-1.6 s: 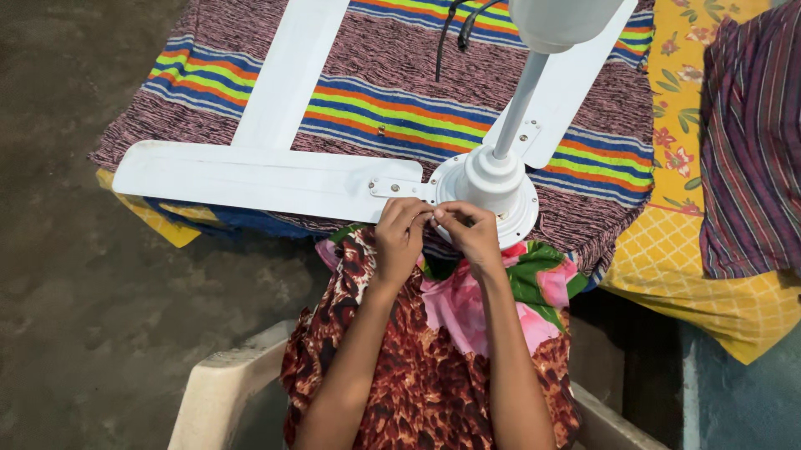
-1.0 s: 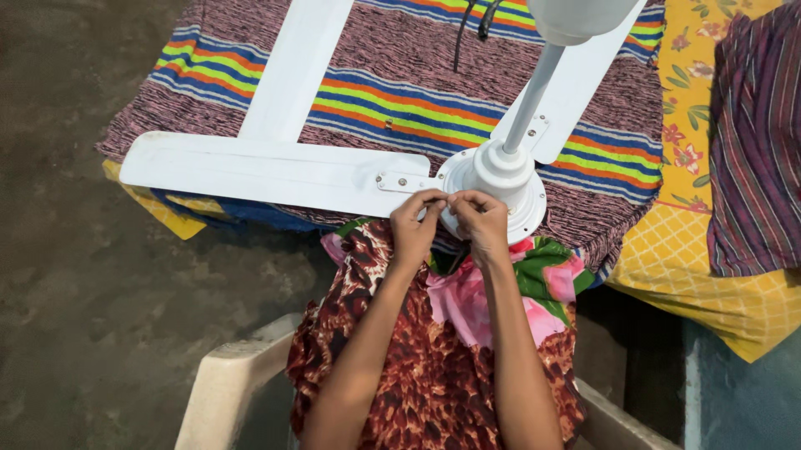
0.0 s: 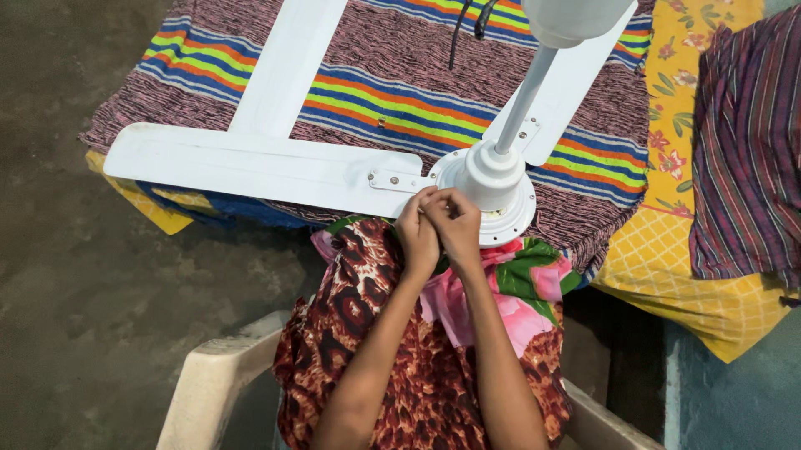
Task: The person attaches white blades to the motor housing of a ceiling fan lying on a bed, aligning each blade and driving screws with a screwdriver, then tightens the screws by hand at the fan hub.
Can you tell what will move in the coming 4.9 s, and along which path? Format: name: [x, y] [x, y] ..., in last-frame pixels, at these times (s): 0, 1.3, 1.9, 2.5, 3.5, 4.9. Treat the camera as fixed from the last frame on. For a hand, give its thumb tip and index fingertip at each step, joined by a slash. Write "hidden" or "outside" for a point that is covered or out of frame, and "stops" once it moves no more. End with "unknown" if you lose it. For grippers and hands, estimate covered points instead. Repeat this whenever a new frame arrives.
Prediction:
black-handled screwdriver: hidden hidden hidden [472, 229] [493, 226] [495, 217]
left hand: [426, 201]/[432, 191] [427, 188]/[430, 181] [423, 197]/[434, 192] [432, 196]/[437, 192] [437, 196]/[431, 192] [439, 191]/[432, 192]
right hand: [428, 200]/[427, 202] [471, 184]/[457, 197] [464, 188]/[454, 202] [505, 185]/[493, 211] [550, 195]/[536, 208] [559, 191]/[541, 207]

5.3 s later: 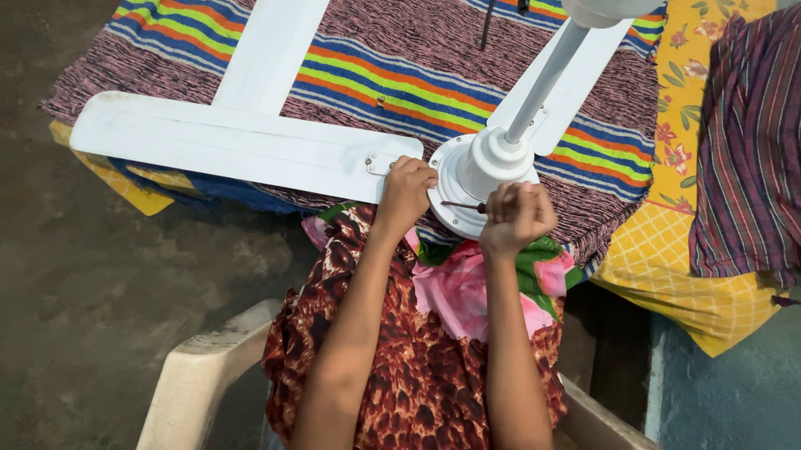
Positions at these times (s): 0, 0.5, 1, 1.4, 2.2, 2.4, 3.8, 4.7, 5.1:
white fan blade: [247, 148] [245, 147] [245, 146] [246, 147] [244, 148] [241, 150] [246, 205] [241, 210] [240, 209]
black-handled screwdriver: [483, 209] [479, 208] [486, 206] [482, 205] [478, 205] [475, 204] [476, 182] [466, 171] [467, 177]
left hand: [432, 181]/[435, 179] [438, 181]/[438, 169] [443, 180]/[430, 167] [436, 180]/[432, 177] [424, 182]/[398, 134] [423, 183]/[405, 136] [441, 187]/[410, 149] [443, 192]/[412, 152] [442, 192]/[417, 155]
right hand: [530, 183]/[515, 205] [515, 184]/[506, 211] [537, 177]/[522, 199] [530, 177]/[516, 202] [531, 180]/[518, 198] [528, 185]/[514, 202] [500, 137]/[497, 168] [490, 117]/[474, 101] [487, 119]/[488, 112]

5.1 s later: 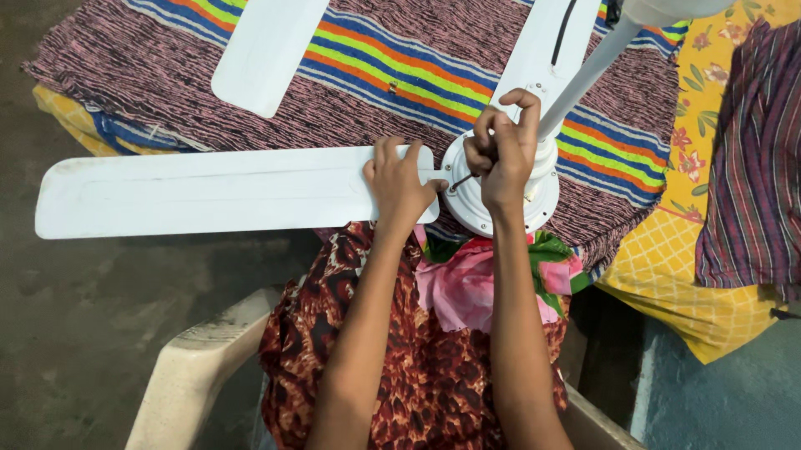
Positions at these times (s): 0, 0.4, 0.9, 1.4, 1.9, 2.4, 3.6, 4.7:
black-handled screwdriver: [477, 171] [465, 170] [468, 168] [462, 165] [466, 164] [467, 159] [468, 168] [465, 170]
left hand: [447, 184]/[423, 144] [464, 177]/[463, 168] [464, 176]/[466, 167] [455, 173]/[456, 170] [460, 178]/[462, 169] [450, 171]/[460, 165] [470, 176]/[457, 173] [469, 176]/[456, 173]
right hand: [502, 112]/[503, 105] [490, 106]/[474, 109] [464, 144]/[483, 129] [464, 149]/[470, 124] [459, 144]/[488, 147] [472, 145]/[477, 118] [475, 153]/[482, 137] [476, 153]/[479, 144]

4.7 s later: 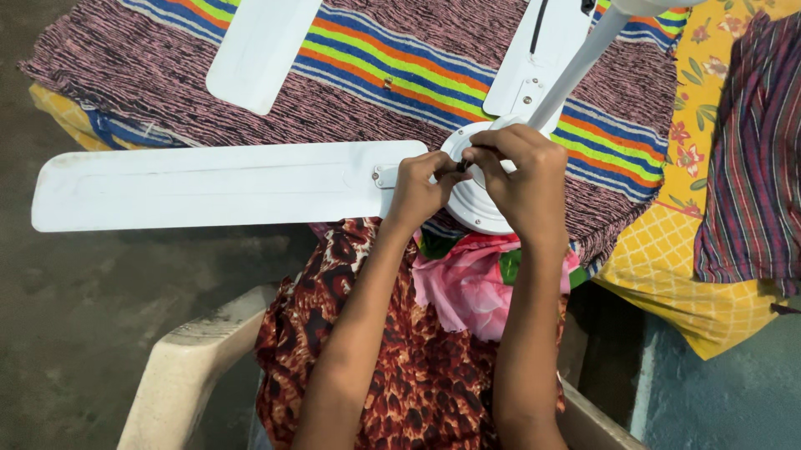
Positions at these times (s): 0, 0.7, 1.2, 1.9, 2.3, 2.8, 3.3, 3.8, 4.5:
black-handled screwdriver: [462, 166] [463, 163] [464, 162] [464, 162] [464, 163] [462, 160] [472, 152] [470, 157] [467, 158]
left hand: [466, 172]/[454, 170] [459, 172]/[456, 168] [467, 174]/[461, 162] [456, 169]/[461, 164] [462, 171]/[462, 155] [452, 168]/[462, 150] [467, 158]/[469, 152] [478, 162]/[472, 147] [464, 163]/[472, 145]
right hand: [472, 149]/[475, 139] [472, 157]/[475, 132] [475, 146]/[480, 130] [471, 148]/[473, 136] [465, 149]/[470, 131] [474, 152]/[478, 135] [484, 145]/[487, 112] [488, 148]/[481, 131] [479, 149]/[467, 135]

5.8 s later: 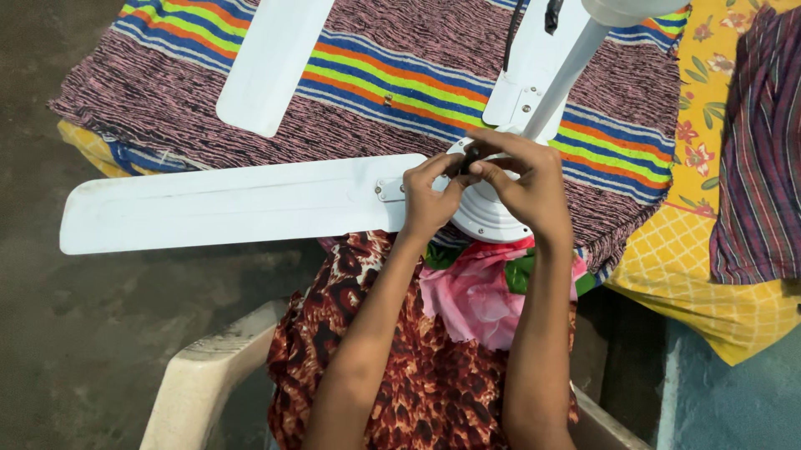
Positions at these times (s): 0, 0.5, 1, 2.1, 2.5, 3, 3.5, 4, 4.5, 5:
left hand: [468, 172]/[465, 154] [473, 172]/[471, 155] [468, 174]/[473, 157] [535, 408]/[552, 397] [463, 321]/[513, 314] [472, 186]/[465, 161] [464, 174]/[468, 157] [454, 180]/[468, 164] stops

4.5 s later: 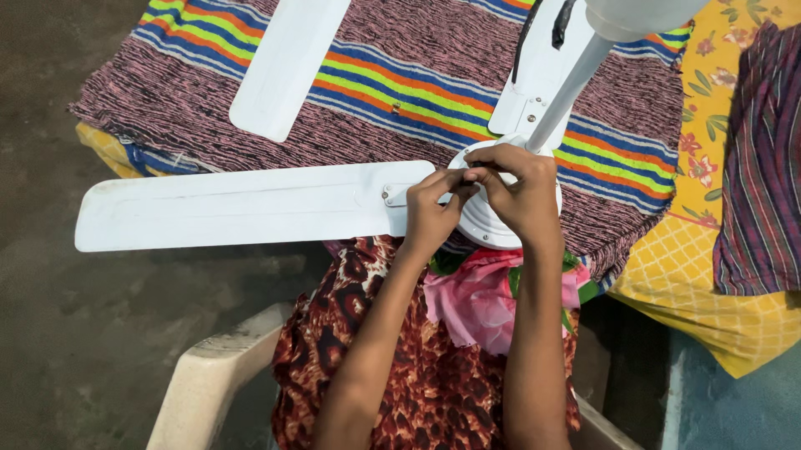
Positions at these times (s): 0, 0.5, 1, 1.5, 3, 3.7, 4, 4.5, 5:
black-handled screwdriver: [466, 183] [463, 182] [460, 181] [458, 179] [455, 174] [461, 171] stops
right hand: [471, 169]/[471, 156] [473, 176]/[469, 157] [477, 172]/[472, 158] [465, 180]/[466, 160] [463, 167]/[465, 152] [472, 164]/[472, 146] stops

